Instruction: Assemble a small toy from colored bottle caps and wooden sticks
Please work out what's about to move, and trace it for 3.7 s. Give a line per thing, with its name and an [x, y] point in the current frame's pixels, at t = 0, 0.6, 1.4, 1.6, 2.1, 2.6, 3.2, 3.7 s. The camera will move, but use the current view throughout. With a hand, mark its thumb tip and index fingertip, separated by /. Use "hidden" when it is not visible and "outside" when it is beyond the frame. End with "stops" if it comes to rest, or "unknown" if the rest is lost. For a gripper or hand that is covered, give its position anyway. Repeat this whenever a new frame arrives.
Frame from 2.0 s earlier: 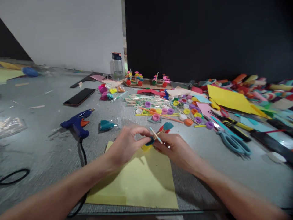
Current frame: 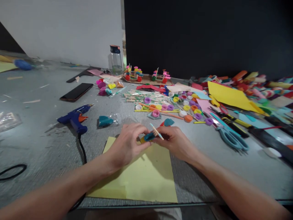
left hand: [149, 142]/[151, 137] [149, 143]/[148, 136] [150, 134]/[149, 136] [150, 134]/[151, 135] [151, 133]/[150, 135] [144, 134]/[154, 134] [151, 136]/[156, 132] [153, 137]/[157, 134]
right hand: [152, 139]/[152, 140] [154, 140]/[153, 142] [154, 138]/[157, 143] [154, 138]/[158, 143] [155, 138]/[159, 143] [155, 136]/[157, 142] [163, 133]/[161, 138] [159, 135]/[157, 139]

